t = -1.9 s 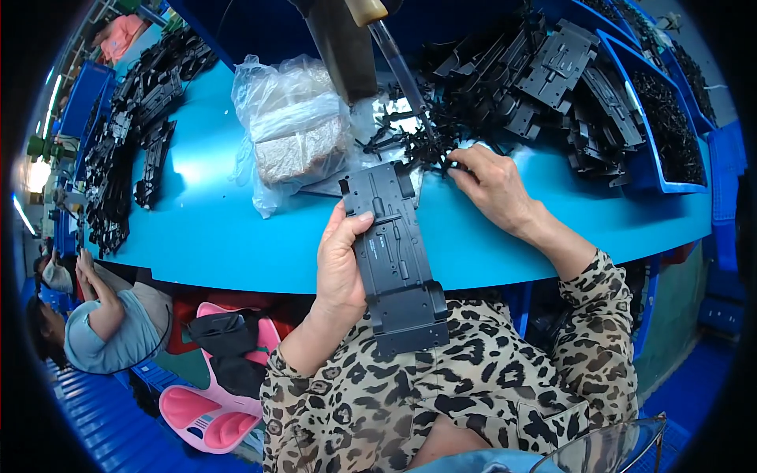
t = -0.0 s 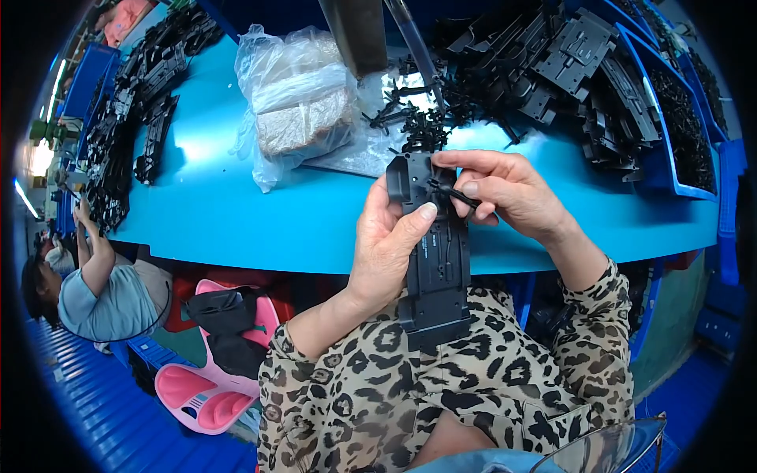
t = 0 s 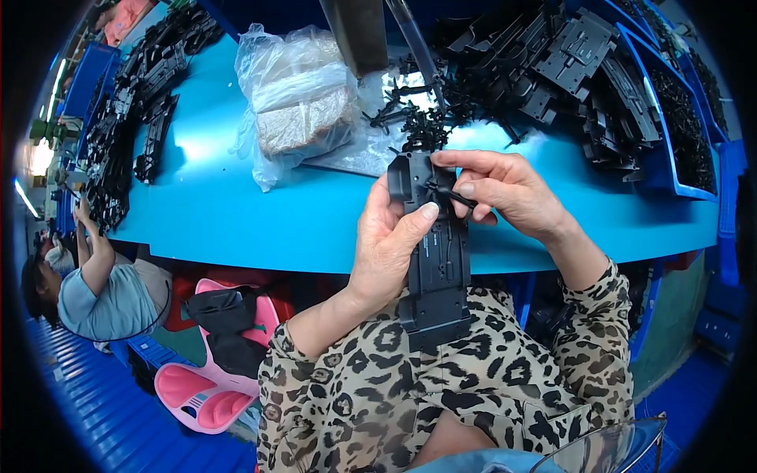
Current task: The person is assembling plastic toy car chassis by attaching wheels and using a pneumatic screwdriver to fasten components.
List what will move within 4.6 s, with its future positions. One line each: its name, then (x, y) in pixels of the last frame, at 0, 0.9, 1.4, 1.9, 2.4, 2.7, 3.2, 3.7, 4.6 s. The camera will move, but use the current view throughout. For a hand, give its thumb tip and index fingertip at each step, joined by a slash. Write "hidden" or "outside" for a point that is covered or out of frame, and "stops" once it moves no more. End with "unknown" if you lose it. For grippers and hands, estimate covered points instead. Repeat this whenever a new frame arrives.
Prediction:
small black plastic axle piece: (451, 194) (438, 179) (435, 177) (432, 180) (429, 177) (427, 180) (425, 183) stops
left hand: (434, 208)/(424, 175) (442, 217)/(428, 172) (446, 220)/(424, 165) (444, 219)/(422, 166) (441, 213)/(423, 166) (425, 193)/(425, 176) (410, 195)/(412, 176) stops
right hand: (467, 185)/(440, 166) (465, 191)/(445, 174) (449, 190)/(448, 171) (444, 196)/(435, 168) (442, 190)/(440, 169) (442, 194)/(434, 170) (458, 195)/(448, 171) (455, 199)/(445, 173) (450, 200)/(440, 178)

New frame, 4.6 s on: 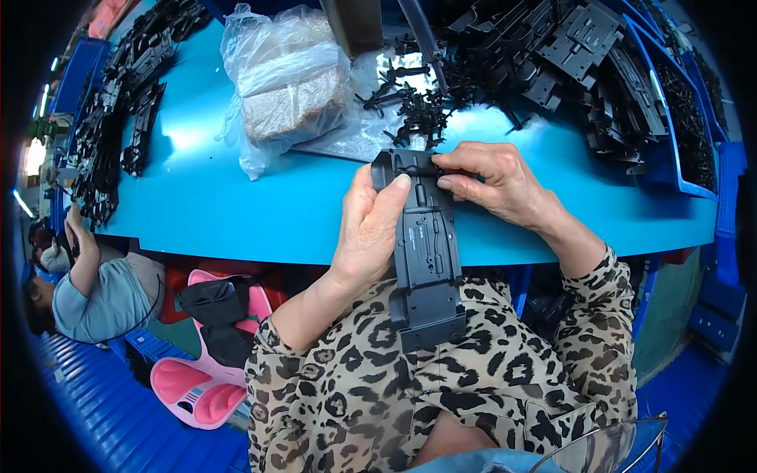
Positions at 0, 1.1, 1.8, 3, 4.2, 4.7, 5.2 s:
black plastic toy car chassis: (423, 246) (488, 230) (462, 221) (458, 211) stops
left hand: (407, 180)/(410, 170) (466, 179)/(455, 143) (419, 170)/(432, 160) (394, 130)/(398, 130) (395, 133)/(412, 125) (394, 133)/(405, 127) (394, 132)/(405, 127)
right hand: (449, 187)/(438, 163) (494, 163)/(483, 155) (486, 144)/(462, 137) (479, 107)/(478, 115) (482, 111)/(476, 117) stops

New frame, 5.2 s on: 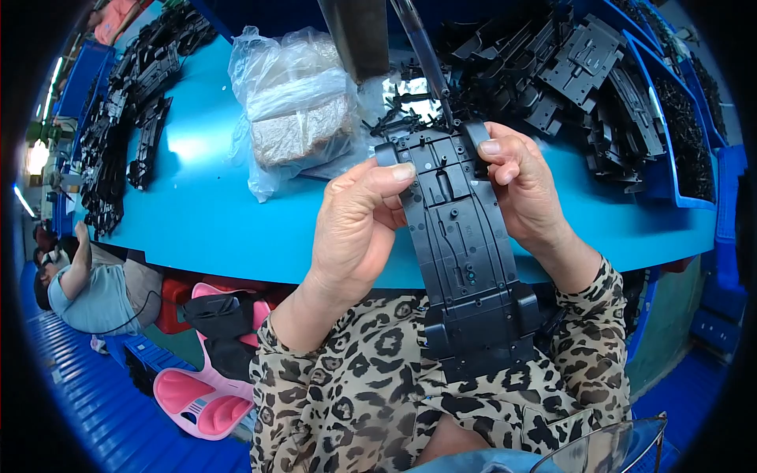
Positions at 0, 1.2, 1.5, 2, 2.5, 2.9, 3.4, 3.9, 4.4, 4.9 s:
black plastic toy car chassis: (461, 244) (462, 245) (452, 245) (443, 239) (438, 228) (434, 212) stops
left hand: (401, 166)/(412, 159) (407, 171)/(419, 161) (403, 168)/(413, 164) (393, 160)/(400, 166) (387, 135)/(398, 142) (383, 117)/(389, 121) (380, 116)/(388, 117) (379, 116)/(392, 116) stops
right hand: (489, 144)/(477, 150) (490, 147)/(472, 147) (487, 134)/(474, 146) (477, 137)/(483, 158) (474, 125)/(490, 140) (473, 110)/(474, 121) (473, 110)/(474, 120) (475, 107)/(483, 124) stops

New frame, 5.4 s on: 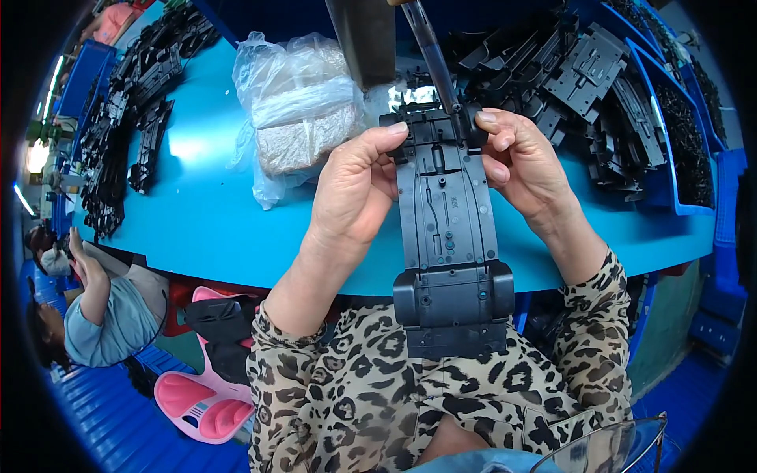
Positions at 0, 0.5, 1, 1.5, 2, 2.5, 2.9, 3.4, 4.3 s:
black plastic toy car chassis: (447, 223) (447, 224) (445, 225) (446, 228) (462, 233) (485, 240) (493, 240) (496, 244) (499, 247)
left hand: (392, 126)/(409, 130) (395, 124)/(406, 128) (392, 126)/(406, 128) (395, 129)/(404, 130) (404, 148)/(414, 155) (432, 159)/(449, 165) (441, 159)/(462, 163) (446, 165)/(465, 164) (445, 166)/(461, 171)
right hand: (489, 115)/(497, 138) (487, 114)/(494, 136) (488, 113)/(492, 132) (489, 116)/(484, 127) (492, 130)/(493, 140) (518, 138)/(523, 155) (527, 138)/(531, 154) (532, 142)/(521, 150) (535, 143)/(522, 153)

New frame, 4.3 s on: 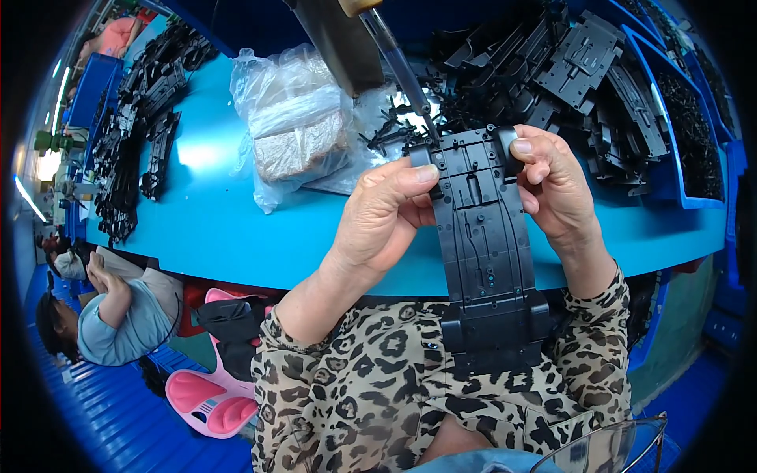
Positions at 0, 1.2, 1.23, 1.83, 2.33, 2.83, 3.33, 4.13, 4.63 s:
black plastic toy car chassis: (484, 246) (482, 246) (481, 245) (478, 240) (473, 232) (477, 222) (479, 219) stops
left hand: (425, 167)/(444, 171) (427, 168)/(451, 168) (427, 168)/(450, 168) (419, 167)/(445, 165) (410, 144)/(434, 151) (402, 130)/(427, 132) (399, 125)/(428, 126) unknown
right hand: (518, 139)/(506, 149) (520, 143)/(508, 150) (520, 144)/(506, 150) (512, 144)/(505, 148) (509, 130)/(506, 142) (506, 108)/(518, 135) (508, 104)/(517, 132) (511, 100)/(521, 130) (511, 99)/(524, 130)

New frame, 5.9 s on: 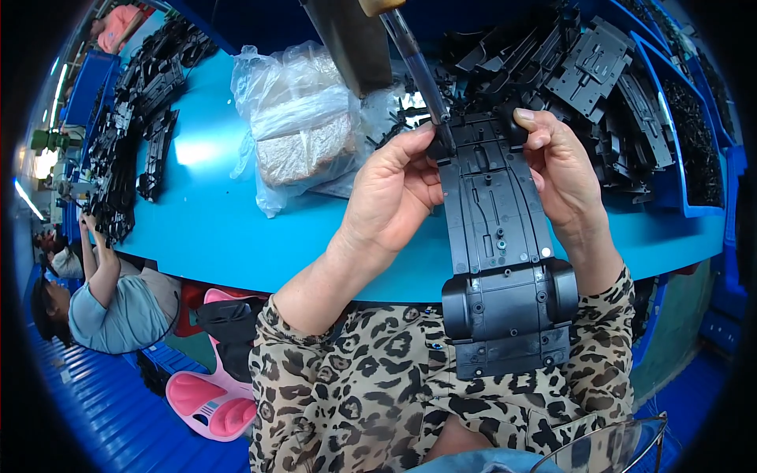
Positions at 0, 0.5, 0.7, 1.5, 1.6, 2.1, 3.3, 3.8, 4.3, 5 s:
black plastic toy car chassis: (497, 228) (496, 231) (497, 231) (493, 226) (487, 230) (461, 252) (222, 163) (152, 149) hidden hidden
black plastic toy car chassis: hidden hidden hidden hidden hidden hidden hidden hidden (562, 49) (589, 78)
left hand: (416, 128)/(446, 128) (413, 129)/(441, 130) (415, 128)/(441, 129) (418, 134)/(445, 137) (419, 140)/(445, 145) (409, 179)/(432, 184) (165, 194)/(171, 182) (137, 183)/(146, 172) (263, 205)/(285, 197) (374, 222)/(396, 219)
right hand: (530, 108)/(541, 143) (530, 111)/(542, 144) (530, 110)/(540, 143) (523, 117)/(533, 146) (517, 126)/(526, 152) (491, 162)/(487, 168) (437, 201)/(424, 208) (434, 209)/(425, 212) (544, 122)/(545, 92) (594, 124)/(604, 112)

